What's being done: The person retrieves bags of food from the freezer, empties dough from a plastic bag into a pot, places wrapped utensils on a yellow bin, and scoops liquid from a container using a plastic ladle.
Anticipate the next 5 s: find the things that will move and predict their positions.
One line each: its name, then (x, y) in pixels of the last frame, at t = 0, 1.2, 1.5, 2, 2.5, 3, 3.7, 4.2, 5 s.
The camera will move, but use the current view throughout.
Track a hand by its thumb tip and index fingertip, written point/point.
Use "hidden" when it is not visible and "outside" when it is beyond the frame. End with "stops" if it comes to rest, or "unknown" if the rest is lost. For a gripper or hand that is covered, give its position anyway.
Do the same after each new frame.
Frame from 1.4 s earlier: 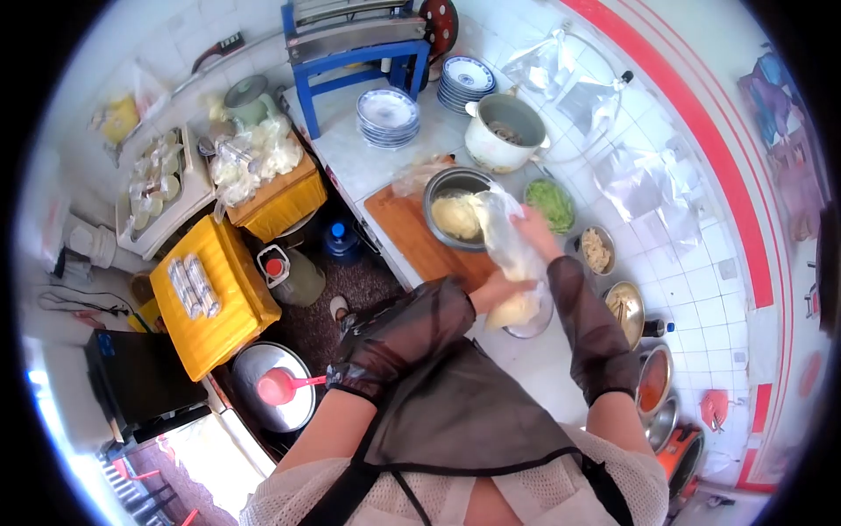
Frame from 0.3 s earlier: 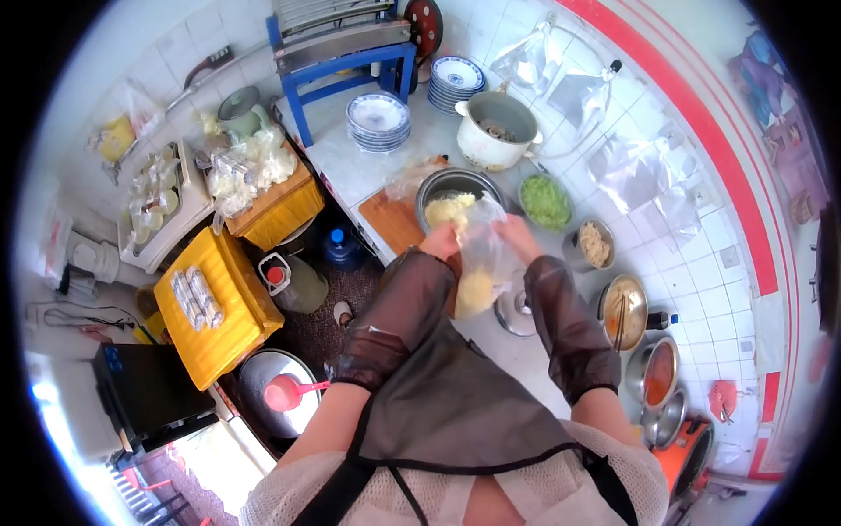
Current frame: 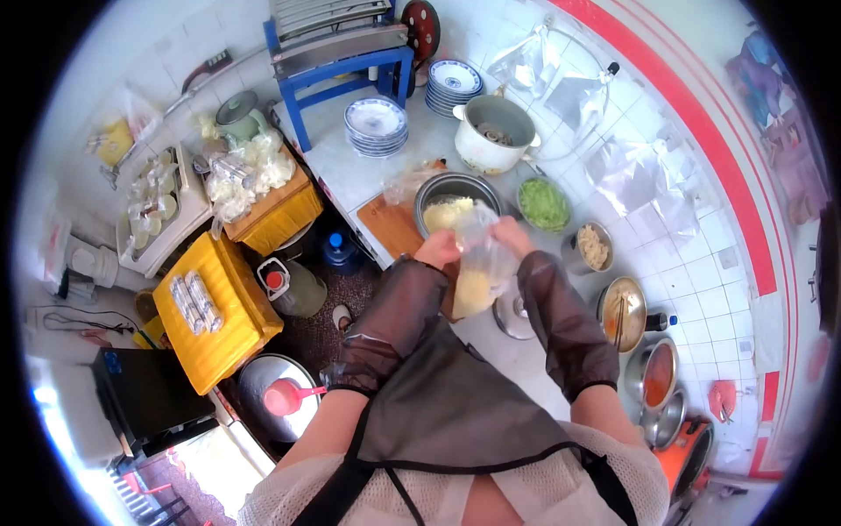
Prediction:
clear plastic bag of dough: (477, 266) (502, 266) (515, 280) (472, 285) (487, 300) (511, 264) (362, 211) (218, 198) (104, 217)
left hand: (459, 228)/(470, 218) (475, 212)/(480, 208) (522, 247)/(527, 242) (506, 303)/(502, 273) (447, 270)/(451, 259) (489, 224)/(489, 223) (368, 213)/(367, 201) (238, 204)/(239, 195) (96, 227)/(95, 220)
right hand: (489, 227)/(489, 231) (529, 237)/(535, 238) (524, 260)/(527, 254) (490, 274)/(492, 266) (543, 305)/(545, 304) (463, 262)/(459, 250) (371, 219)/(370, 199) (239, 188)/(238, 180) (205, 187)/(203, 185)

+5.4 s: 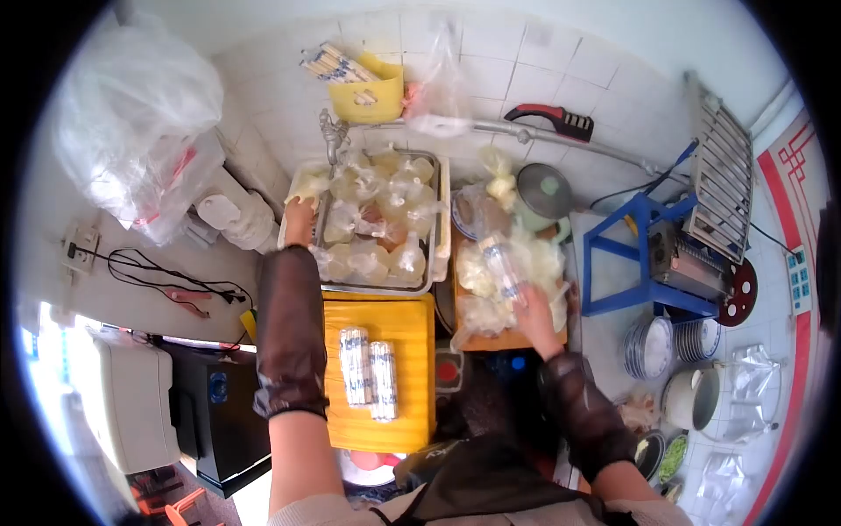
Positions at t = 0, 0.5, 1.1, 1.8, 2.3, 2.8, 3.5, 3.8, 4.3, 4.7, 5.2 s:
clear plastic bag of dough: (309, 184) (300, 200) hidden hidden hidden hidden hidden hidden hidden hidden hidden
single pack of wrapped chopsticks: (501, 267) (504, 265) (302, 197) stops
pair of wrapped chopstick packs: (368, 373) (368, 366) (353, 367) (315, 190) hidden hidden (320, 200) stops
left hand: (320, 210)/(311, 199) (391, 384)/(347, 373) (370, 383)/(329, 371) (320, 216)/(302, 194) (460, 374)/(449, 361) (435, 520)/(422, 513) outside (234, 472)/(203, 466) (212, 397)/(190, 369) (214, 400)/(194, 375) (216, 401)/(195, 377)
right hand: (515, 307)/(521, 290) (492, 287)/(497, 268) (287, 218)/(301, 209) (524, 378)/(520, 365) (547, 492)/(542, 489) (544, 525)/(539, 523) (464, 524)/(458, 521) (431, 449)/(426, 446) (317, 309)/(313, 290) (328, 329)/(330, 307) (320, 295)/(318, 283)

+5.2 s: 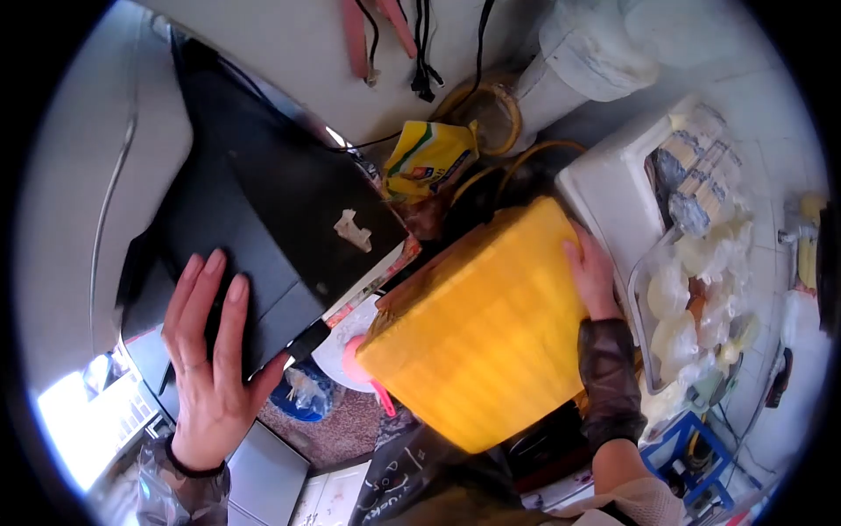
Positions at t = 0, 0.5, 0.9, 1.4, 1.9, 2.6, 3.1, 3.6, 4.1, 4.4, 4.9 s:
yellow bin lid: (480, 326) (497, 329) stops
pink plastic ladle: (360, 362) (360, 362) (360, 362) (368, 380) (359, 340) (335, 349) outside outside outside outside outside
large round metal pot lid: (350, 348) (350, 348) (350, 348) (360, 356) (325, 421) (311, 437) (320, 484) (340, 495) (318, 478) (309, 492) (306, 483)
left hand: (269, 349)/(237, 280) (271, 428)/(208, 469) (322, 393)/(314, 381) (323, 375)/(326, 367) (306, 462)/(305, 449) (299, 477)/(296, 466) (284, 495)/(288, 486) (289, 504)/(290, 497) (281, 487)/(286, 486) (284, 502)/(280, 499) (282, 496)/(275, 486)
right hand: (570, 247)/(577, 225) (451, 390)/(454, 373) (374, 438)/(379, 425) (383, 417)/(390, 409) (385, 378)/(387, 362) (358, 383)/(357, 378) outside outside outside outside outside

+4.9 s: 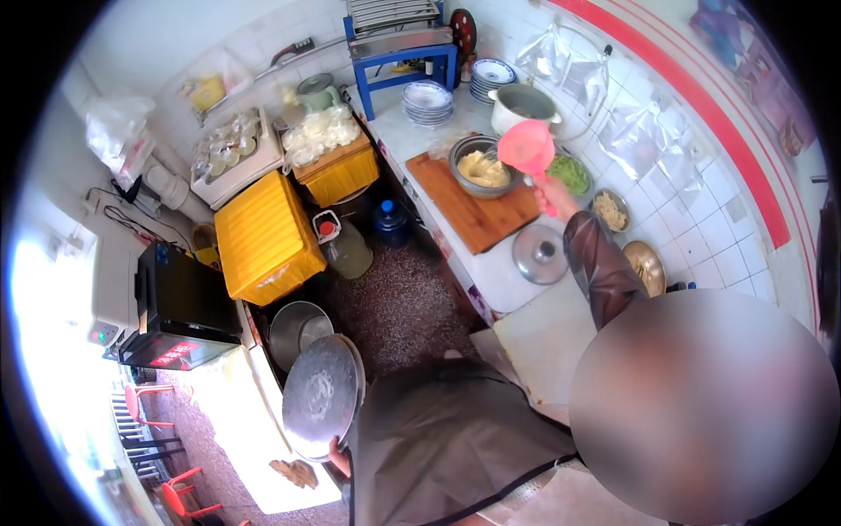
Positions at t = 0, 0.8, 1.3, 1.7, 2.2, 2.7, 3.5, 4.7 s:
pink plastic ladle: (528, 150) (491, 139) (278, 329) (299, 336) (272, 337) (258, 286) (527, 154) (461, 132)
large round metal pot lid: (322, 396) (316, 399) (320, 400) (331, 397) (325, 390) (305, 369) (327, 377) (326, 397)
left hand: (346, 442)/(332, 440) (324, 444)/(324, 441) (337, 443)/(336, 440) (358, 436)/(359, 436) (352, 433)/(352, 433) (309, 416)/(307, 414) (331, 422)/(332, 418) (330, 440)/(336, 437)
right hand: (534, 180)/(537, 184) (529, 194)/(535, 186) (314, 336)/(317, 339) (312, 343)/(316, 341) (301, 336)/(300, 339) (325, 322)/(314, 322) (540, 188)/(540, 191) (498, 186)/(499, 174)

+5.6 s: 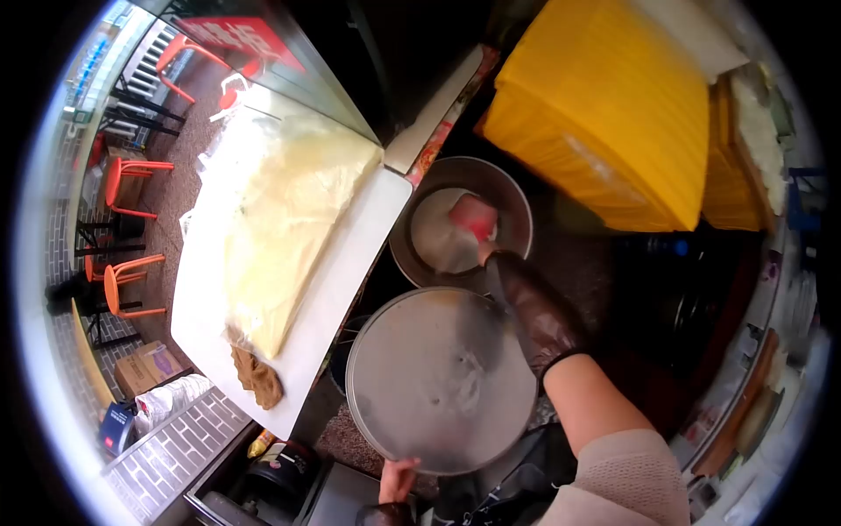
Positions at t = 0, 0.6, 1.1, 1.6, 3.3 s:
pink plastic ladle: (474, 217) (490, 243) (516, 267) (688, 331) hidden
large round metal pot lid: (442, 381) (461, 391) (475, 278) (479, 238) (509, 299)
left hand: (417, 461)/(408, 444) (414, 441)/(415, 427) (451, 356)/(445, 341) (449, 317)/(444, 310) (374, 433)/(374, 431)
right hand: (473, 245)/(473, 246) (562, 337)/(549, 336) (575, 387)/(554, 369) (688, 475)/(677, 448) unknown

